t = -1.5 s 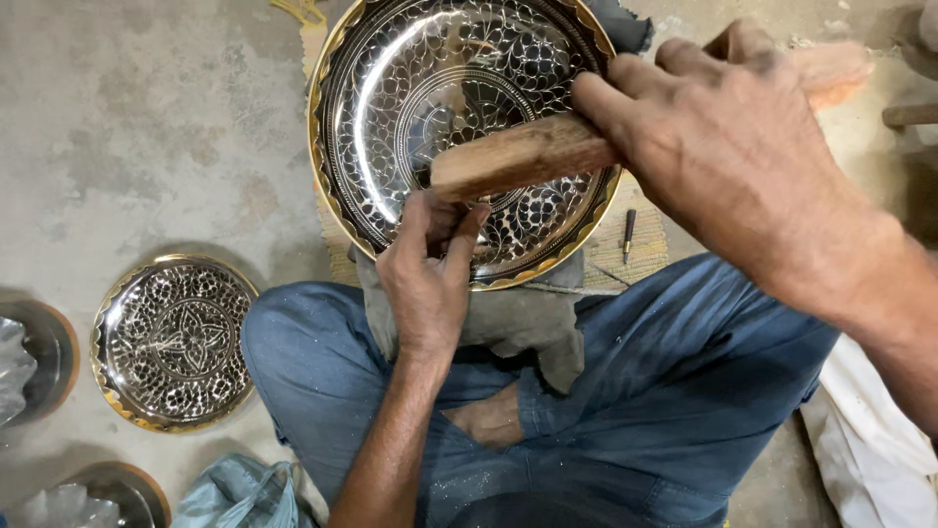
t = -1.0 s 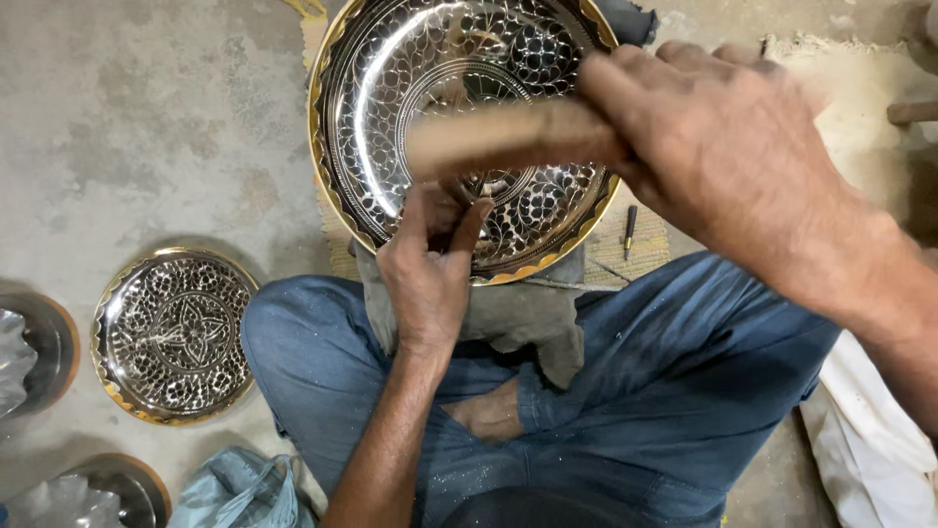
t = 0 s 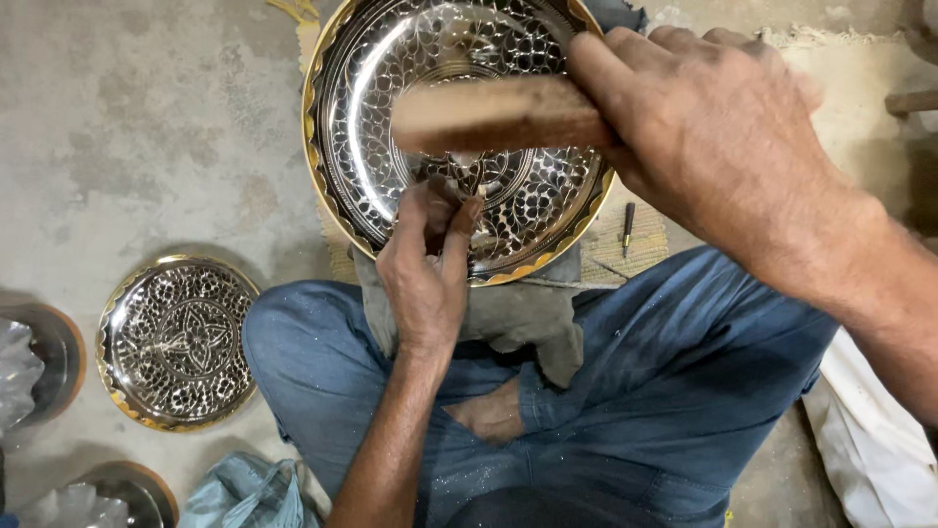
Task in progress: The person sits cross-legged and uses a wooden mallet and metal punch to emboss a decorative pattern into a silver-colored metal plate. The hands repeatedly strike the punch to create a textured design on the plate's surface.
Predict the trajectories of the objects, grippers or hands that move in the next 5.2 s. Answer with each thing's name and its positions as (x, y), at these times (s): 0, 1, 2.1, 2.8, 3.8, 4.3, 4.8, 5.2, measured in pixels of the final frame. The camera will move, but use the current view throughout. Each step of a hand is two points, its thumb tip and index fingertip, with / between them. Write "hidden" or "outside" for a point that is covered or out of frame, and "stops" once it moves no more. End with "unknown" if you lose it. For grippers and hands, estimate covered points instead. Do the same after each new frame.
wooden mallet stick: (604, 109) (622, 105) (617, 116) (602, 91) (607, 67) (596, 92) (647, 133) (625, 152)
metal punch: (451, 192) (458, 198) (459, 197) (460, 195) (460, 197) (462, 195) (464, 207) (421, 191)
left hand: (470, 210)/(448, 196) (476, 209)/(454, 204) (480, 210)/(455, 194) (480, 211)/(456, 191) (483, 211)/(459, 189) (482, 212)/(455, 187) (480, 212)/(453, 181) (451, 202)/(427, 174)
right hand: (580, 125)/(605, 86) (610, 120)/(609, 87) (609, 132)/(603, 75) (608, 111)/(631, 63) (602, 124)/(613, 52) (612, 153)/(631, 84) (621, 129)/(628, 98) (638, 198)/(662, 144)

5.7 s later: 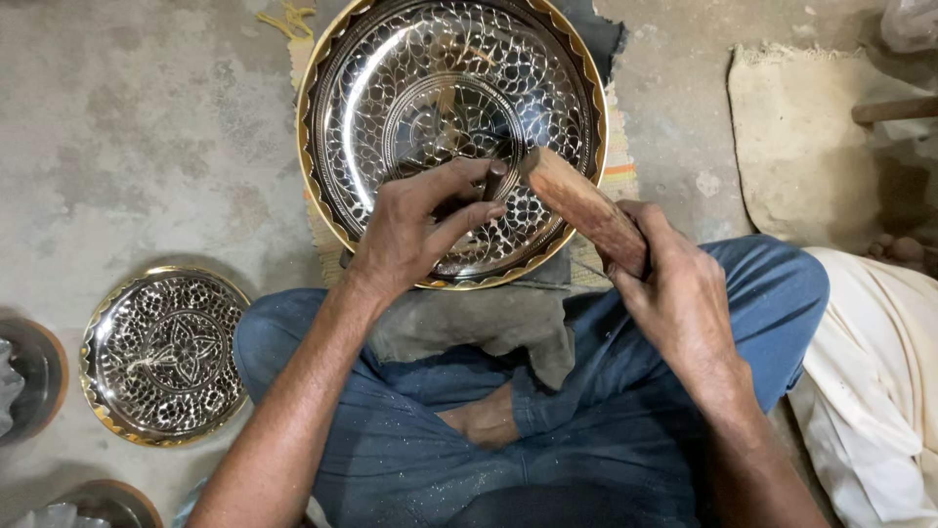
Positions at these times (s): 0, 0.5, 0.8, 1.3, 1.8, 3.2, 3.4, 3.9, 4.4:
wooden mallet stick: (605, 229) (643, 206) (645, 198) (630, 194) (637, 188) (647, 193) (640, 207) (624, 233) (657, 239)
metal punch: (491, 186) (495, 197) (495, 196) (496, 195) (500, 195) (509, 193) (507, 197) (508, 208) (517, 228)
left hand: (494, 214)/(494, 169) (497, 224)/(499, 180) (496, 224)/(498, 181) (497, 222)/(500, 177) (498, 222)/(503, 178) (506, 221)/(514, 176) (507, 225)/(514, 180) (508, 232)/(520, 181) (506, 247)/(529, 204)
right hand: (614, 270)/(628, 209) (623, 231)/(645, 181) (638, 207)/(664, 181) (636, 219)/(652, 184) (638, 210)/(661, 182) (616, 223)/(657, 213) (617, 233)/(654, 213) (638, 256)/(648, 225) (617, 258)/(649, 236)

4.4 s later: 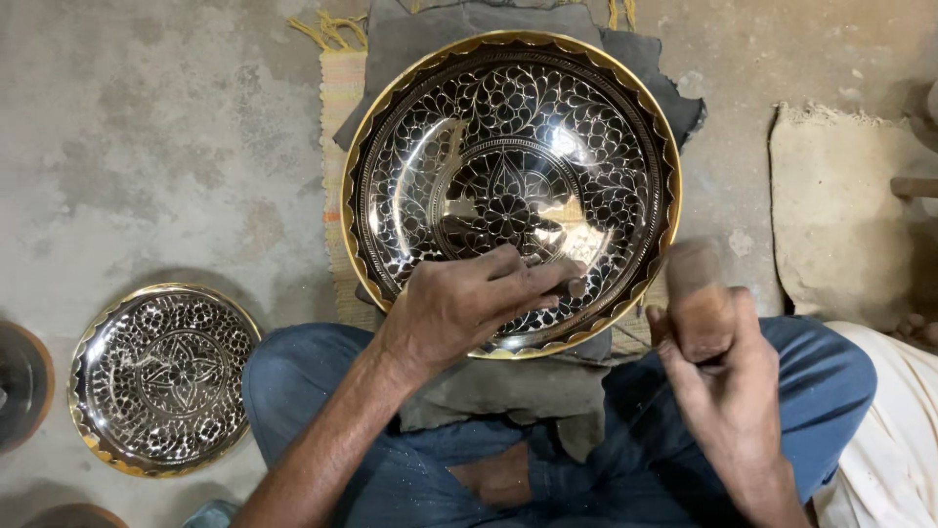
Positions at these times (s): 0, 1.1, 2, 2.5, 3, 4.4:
wooden mallet stick: (701, 314) (646, 276) (649, 299) (708, 182) (667, 244) (677, 253)
metal punch: (555, 289) (408, 312) (431, 318) (417, 308) (418, 302) (355, 329)
left hand: (541, 306)/(572, 266) (448, 302)/(427, 279) (450, 322)/(427, 304) (443, 306)/(424, 285) (449, 298)/(427, 272) (364, 323)/(353, 305)
right hand: (655, 328)/(692, 309) (602, 293)/(614, 276) (602, 316)/(615, 308) (650, 207)/(673, 195) (623, 254)/(635, 234) (625, 265)/(636, 263)

